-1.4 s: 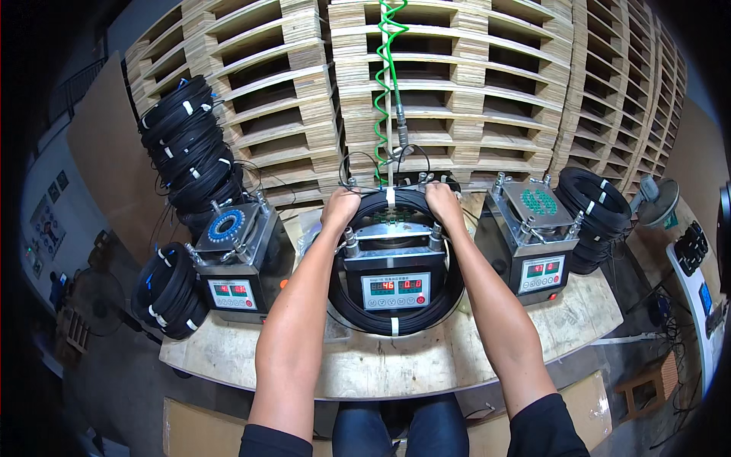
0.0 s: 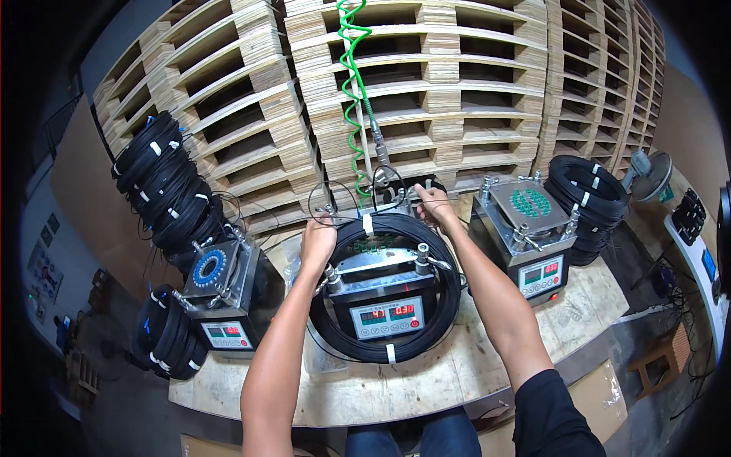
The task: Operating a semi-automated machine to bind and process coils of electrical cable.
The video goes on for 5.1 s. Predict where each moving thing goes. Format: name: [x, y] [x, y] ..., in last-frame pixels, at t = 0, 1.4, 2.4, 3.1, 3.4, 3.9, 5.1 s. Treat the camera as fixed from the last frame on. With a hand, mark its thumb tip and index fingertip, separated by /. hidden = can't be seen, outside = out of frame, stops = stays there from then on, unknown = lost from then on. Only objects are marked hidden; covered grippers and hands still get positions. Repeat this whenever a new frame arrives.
left hand: [325, 215]/[328, 216] [322, 217]/[321, 217] [319, 206]/[319, 211] [335, 195]/[356, 205] [343, 200]/[348, 203] [326, 282]/[319, 277] [347, 286]/[314, 241]
right hand: [413, 186]/[417, 202] [385, 194]/[398, 182] [417, 211]/[417, 203] [429, 213]/[423, 205] [430, 211]/[426, 201] [431, 210]/[433, 201] [441, 261]/[451, 253]

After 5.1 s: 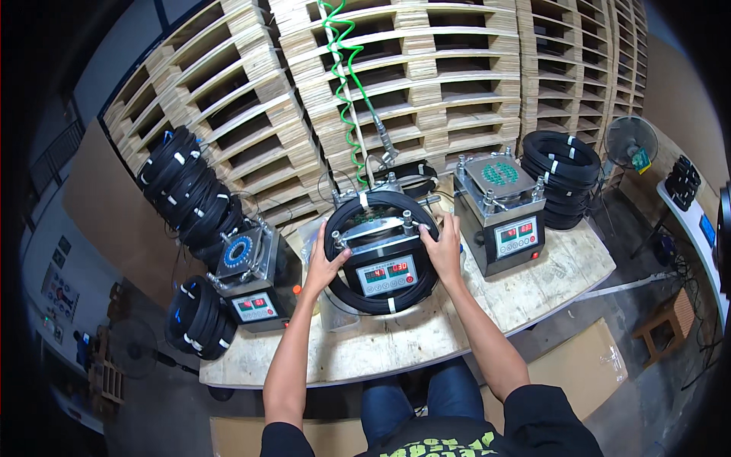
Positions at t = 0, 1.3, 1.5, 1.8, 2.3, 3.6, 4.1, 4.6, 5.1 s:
left hand: [352, 252]/[324, 219] [354, 256]/[324, 230] [340, 248]/[322, 232] [340, 246]/[324, 230] [348, 188]/[353, 178] [294, 202]/[301, 207] [339, 276]/[329, 261] [330, 257]/[315, 242] [326, 246]/[322, 233]
right hand: [425, 225]/[432, 219] [378, 190]/[378, 187] [375, 202]/[376, 198] [376, 198]/[376, 194] [385, 162]/[390, 159] [440, 181]/[436, 176] [435, 228]/[427, 197] [423, 212]/[427, 197] [424, 213]/[421, 198]

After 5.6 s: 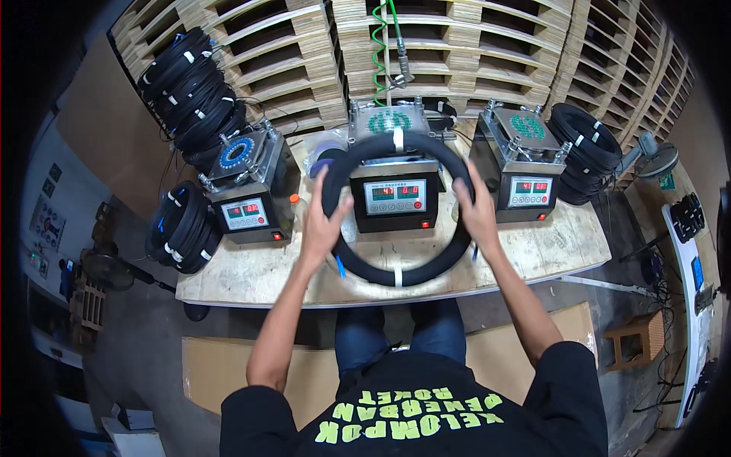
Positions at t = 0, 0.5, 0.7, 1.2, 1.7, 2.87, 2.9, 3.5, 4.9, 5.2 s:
black cable coil with white tape: [397, 209] [399, 295] [402, 293] [403, 300] [404, 302] [396, 285] stops
square metal plate with green connectors: [388, 122] [388, 122] [388, 122] [388, 122] [388, 122] [388, 122] [381, 119] [369, 96] [348, 94] [346, 95]
metal spray gun on green coiled hose: [404, 73] [404, 73] [404, 73] [404, 73] [404, 73] [404, 73] [404, 73] [404, 73] [423, 77] [420, 91]
left hand: [343, 198]/[324, 171] [356, 279]/[345, 260] [356, 281]/[343, 260] [357, 287]/[344, 270] [358, 303]/[344, 286] [337, 139]/[333, 136] [346, 134]/[340, 130] [351, 128]/[348, 122] [333, 124]/[331, 126] [333, 120]/[330, 120]
right hand: [455, 185]/[464, 161] [442, 272]/[451, 253] [447, 270]/[455, 249] [441, 274]/[450, 259] [439, 276]/[443, 256] [426, 123]/[428, 133] [422, 119]/[424, 129] [401, 75]/[399, 87] [411, 74]/[416, 72] [407, 102]/[402, 91]

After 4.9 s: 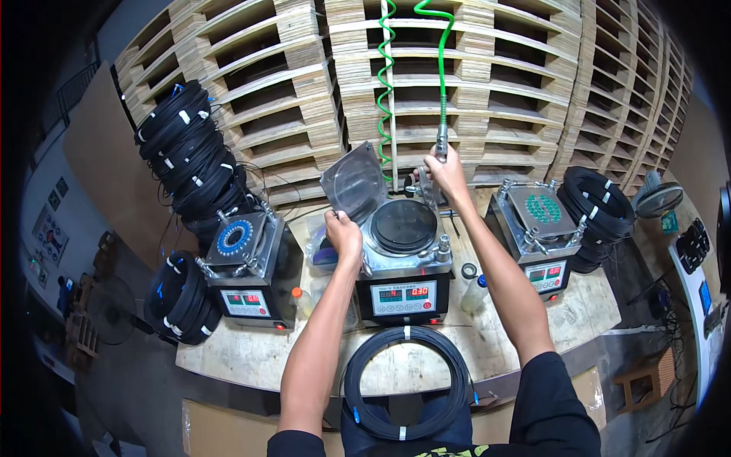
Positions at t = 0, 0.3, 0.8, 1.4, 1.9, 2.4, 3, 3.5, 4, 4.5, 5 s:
metal spray gun on green coiled hose: [436, 167] [434, 191] [443, 190] [407, 203] [413, 180] [410, 176] [469, 189] [481, 208] [490, 208] [450, 200] [437, 186]
round black rubber pad: [403, 223] [403, 223] [403, 223] [403, 223] [403, 223] [403, 223] [403, 223] [413, 223] [412, 223] [386, 195] [387, 191]
left hand: [338, 213]/[336, 214] [338, 211]/[335, 208] [342, 215]/[331, 206] [344, 221]/[333, 205] [344, 219]/[335, 206] [340, 217]/[332, 207] [361, 211]/[353, 189] [393, 246]/[403, 229] [396, 244]/[407, 235] [377, 215]/[376, 186] [378, 216]/[375, 186]
right hand: [422, 159]/[427, 157] [418, 199]/[413, 186] [432, 198]/[428, 196] [391, 205]/[388, 199] [396, 175]/[394, 170] [396, 178]/[390, 175] [458, 183]/[453, 175] [462, 211]/[455, 204] [469, 209]/[463, 200] [434, 206]/[428, 200] [430, 191]/[421, 186]

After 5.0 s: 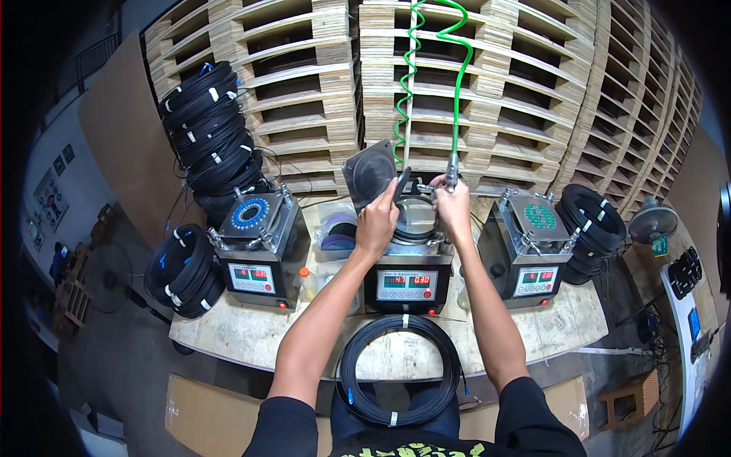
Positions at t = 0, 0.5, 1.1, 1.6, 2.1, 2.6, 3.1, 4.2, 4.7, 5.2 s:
metal spray gun on green coiled hose: [447, 184] [481, 186] [494, 195] [482, 185] [426, 143] [423, 156] stops
round black rubber pad: [402, 184] [405, 191] [415, 216] [416, 217] [409, 217] stops
small clear bottle with blue cap: [464, 297] [464, 297] [464, 297] [464, 297] [464, 297] [464, 297] [464, 297] [408, 207] [420, 207] [430, 210]
left hand: [390, 207]/[391, 180] [391, 207]/[395, 181] [397, 235]/[410, 225] [402, 226]/[410, 223] [380, 206]/[381, 206] [371, 201]/[370, 195] [342, 203]/[342, 201] [361, 209]/[358, 206] [356, 208]/[358, 208] [354, 208]/[356, 209]
right hand: [439, 190]/[432, 184] [470, 189]/[462, 182] [479, 198]/[475, 187] [467, 185]/[468, 171] [417, 148]/[425, 145] [448, 167]/[442, 159] [483, 291]/[485, 273] [411, 196]/[413, 197] [421, 196]/[424, 197] [445, 211]/[438, 196]

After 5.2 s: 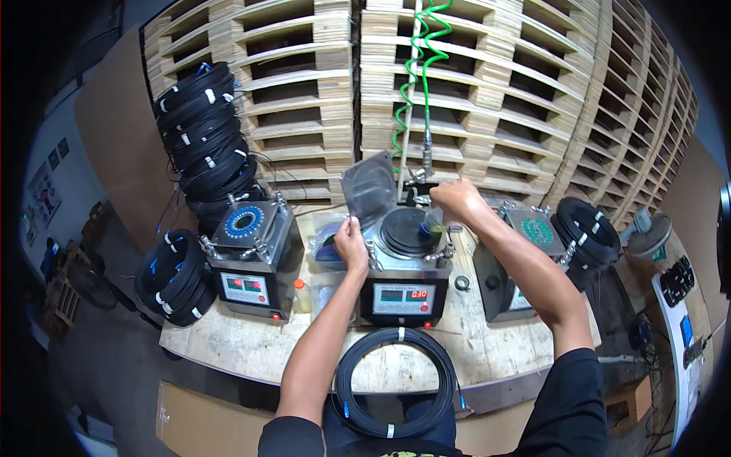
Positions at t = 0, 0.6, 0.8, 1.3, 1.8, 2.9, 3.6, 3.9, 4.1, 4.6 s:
square metal plate with green connectors: [370, 187] [365, 185] [368, 184] [367, 185] [387, 203] [406, 218] [407, 222] stops
small clear bottle with blue cap: [432, 222] [471, 296] [474, 308] stops
left hand: [353, 217]/[354, 217] [347, 215]/[345, 214] [348, 214]/[347, 212] [357, 221]/[358, 220] [363, 223]/[363, 215] [376, 221]/[370, 204] [377, 227]/[363, 212] [347, 284]/[345, 280] [351, 347]/[342, 329] [357, 358]/[348, 337]
right hand: [446, 223]/[439, 206] [462, 296]/[479, 276] [461, 305]/[481, 288] [417, 183]/[413, 174] [389, 176]/[395, 185] [436, 226]/[439, 208] [438, 229]/[441, 216] [468, 281]/[464, 277] [455, 333]/[451, 333] [430, 350]/[443, 333]

